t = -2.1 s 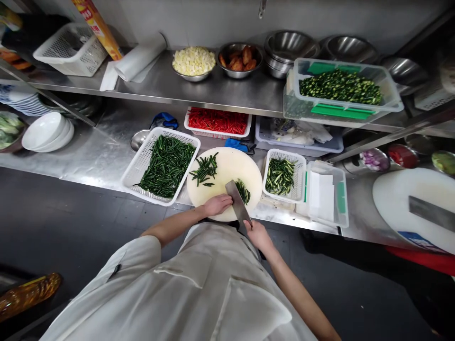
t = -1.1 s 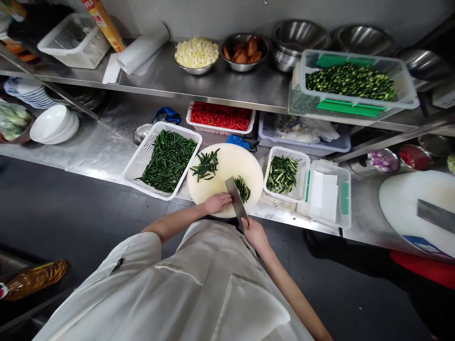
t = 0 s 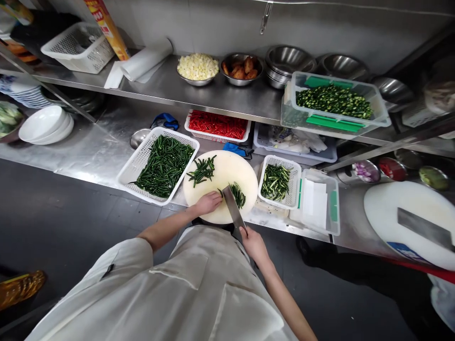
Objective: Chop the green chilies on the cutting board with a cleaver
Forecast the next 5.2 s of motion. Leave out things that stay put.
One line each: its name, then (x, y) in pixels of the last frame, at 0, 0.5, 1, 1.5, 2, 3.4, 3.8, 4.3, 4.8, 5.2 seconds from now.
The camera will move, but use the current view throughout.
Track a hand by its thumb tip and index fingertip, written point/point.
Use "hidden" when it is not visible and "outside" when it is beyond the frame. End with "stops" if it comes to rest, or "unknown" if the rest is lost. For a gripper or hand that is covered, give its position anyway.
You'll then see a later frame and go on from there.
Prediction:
steel cleaver: (233, 207) (236, 214) (234, 207) (233, 213) (233, 202) (232, 198) (237, 211) (233, 208) (227, 218) (231, 211)
green chili: (220, 193) (228, 207) hidden hidden hidden hidden hidden hidden hidden hidden
green chili: hidden hidden hidden hidden hidden hidden (217, 202) (229, 207) hidden hidden
left hand: (220, 202)/(223, 201) (225, 209)/(229, 209) (212, 192)/(215, 190) (223, 211)/(227, 211) (218, 200)/(223, 199) (222, 206)/(227, 205) (216, 202)/(221, 200) (227, 211)/(231, 211) (193, 187)/(197, 184) (221, 212)/(226, 211)
right hand: (242, 229)/(240, 233) (246, 235)/(245, 243) (241, 229)/(239, 236) (244, 236)/(244, 243) (238, 222)/(235, 228) (238, 218)/(236, 222) (245, 232)/(244, 240) (242, 228)/(241, 232) (238, 238)/(238, 247) (242, 232)/(242, 239)

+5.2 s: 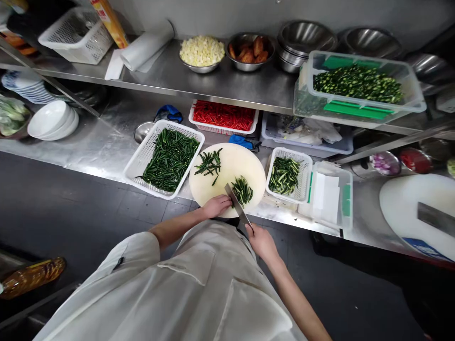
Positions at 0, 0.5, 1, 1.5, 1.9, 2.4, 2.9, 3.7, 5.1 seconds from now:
steel cleaver: (237, 206) (238, 195) (238, 211) (238, 207) (241, 207) (238, 192) (238, 203) (234, 211) (237, 205)
green chili: (215, 180) (215, 180) (215, 180) (215, 180) (215, 180) (215, 180) (232, 202) hidden hidden
green chili: hidden hidden hidden hidden hidden hidden hidden (211, 178) (232, 201)
right hand: (248, 227)/(248, 233) (244, 216)/(242, 221) (252, 229)/(254, 238) (249, 227)/(248, 234) (254, 228)/(253, 235) (245, 213)/(243, 218) (249, 225)/(248, 231) (247, 229)/(246, 237) (250, 226)/(249, 232)

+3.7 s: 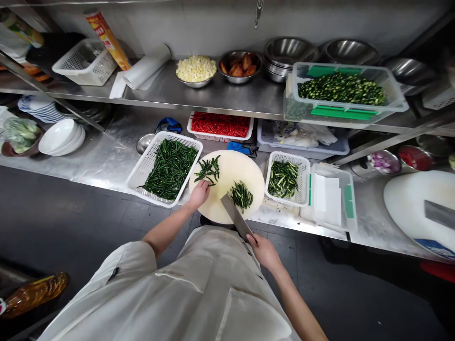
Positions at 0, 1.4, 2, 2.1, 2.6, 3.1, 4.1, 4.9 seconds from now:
steel cleaver: (235, 216) (238, 210) (238, 204) (233, 214) (240, 214) (236, 209) (233, 195) (238, 207)
green chili: (210, 185) (232, 207) hidden hidden hidden hidden hidden hidden
left hand: (209, 187)/(212, 182) (229, 212)/(233, 211) (218, 186)/(221, 185) (215, 183)/(218, 182) (230, 214)/(235, 213) (217, 180)/(220, 176) (222, 202)/(225, 200) (218, 197)/(222, 195)
right hand: (249, 235)/(249, 243) (251, 231)/(251, 237) (247, 225)/(246, 230) (247, 232)/(247, 239) (249, 232)/(249, 238) (247, 229)/(246, 237) (240, 215)/(238, 220) (246, 227)/(246, 232)

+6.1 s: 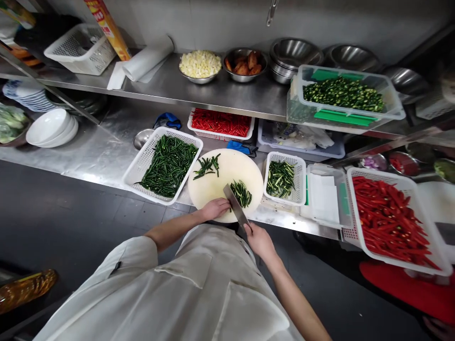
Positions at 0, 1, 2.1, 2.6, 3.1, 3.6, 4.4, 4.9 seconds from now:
steel cleaver: (235, 206) (238, 207) (238, 207) (232, 197) (237, 208) (233, 201) (234, 206) (236, 194)
left hand: (227, 209)/(231, 208) (221, 199)/(224, 198) (220, 199)/(224, 198) (227, 209)/(230, 209) (211, 193)/(214, 191) (226, 208)/(230, 208) (229, 211)/(232, 211) (219, 197)/(223, 193)
right hand: (247, 227)/(247, 232) (247, 228)/(246, 235) (248, 229)/(247, 237) (240, 215)/(238, 220) (246, 227)/(245, 233) (242, 221)/(241, 224) (246, 227)/(246, 233) (241, 214)/(238, 219)

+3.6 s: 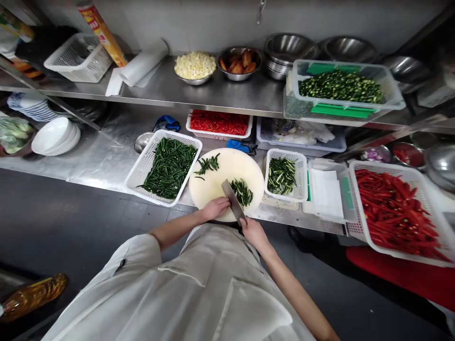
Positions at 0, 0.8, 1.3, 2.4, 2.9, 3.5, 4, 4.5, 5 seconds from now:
steel cleaver: (233, 201) (235, 206) (236, 194) (239, 204) (242, 209) (234, 195) (240, 212) (242, 215) (240, 199)
green chili: hidden hidden hidden hidden hidden hidden (210, 193) (233, 206) (229, 201)
left hand: (227, 208)/(231, 208) (230, 211)/(233, 210) (219, 197)/(223, 193) (213, 187)/(219, 185) (230, 206)/(234, 204) (231, 208)/(235, 206) (207, 194)/(211, 190) (230, 208)/(234, 207) (222, 183)/(224, 181)
right hand: (243, 220)/(242, 224) (248, 226)/(248, 232) (242, 213)/(240, 218) (248, 220)/(247, 227) (252, 229)/(252, 234) (245, 216)/(244, 219) (250, 232)/(250, 240) (251, 233)/(251, 240) (244, 219)/(243, 226)

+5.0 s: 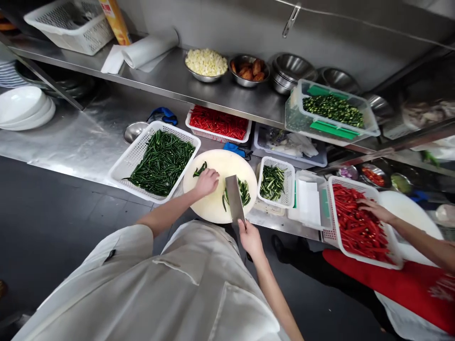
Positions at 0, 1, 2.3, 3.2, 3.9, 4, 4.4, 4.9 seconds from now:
steel cleaver: (235, 200) (230, 201) (232, 216) (230, 211) (231, 206) (225, 215) (228, 211) (225, 191)
left hand: (219, 183)/(220, 182) (224, 207)/(226, 208) (220, 208)/(223, 208) (218, 207)/(222, 207) (213, 183)/(214, 180) (209, 178)/(210, 176) (219, 211)/(223, 212) (218, 205)/(220, 206)
right hand: (239, 221)/(236, 227) (237, 221)/(235, 225) (242, 235)/(241, 241) (240, 231)/(238, 237) (238, 226)/(235, 233) (237, 234)/(236, 243) (238, 232)/(236, 238) (230, 210)/(227, 216)

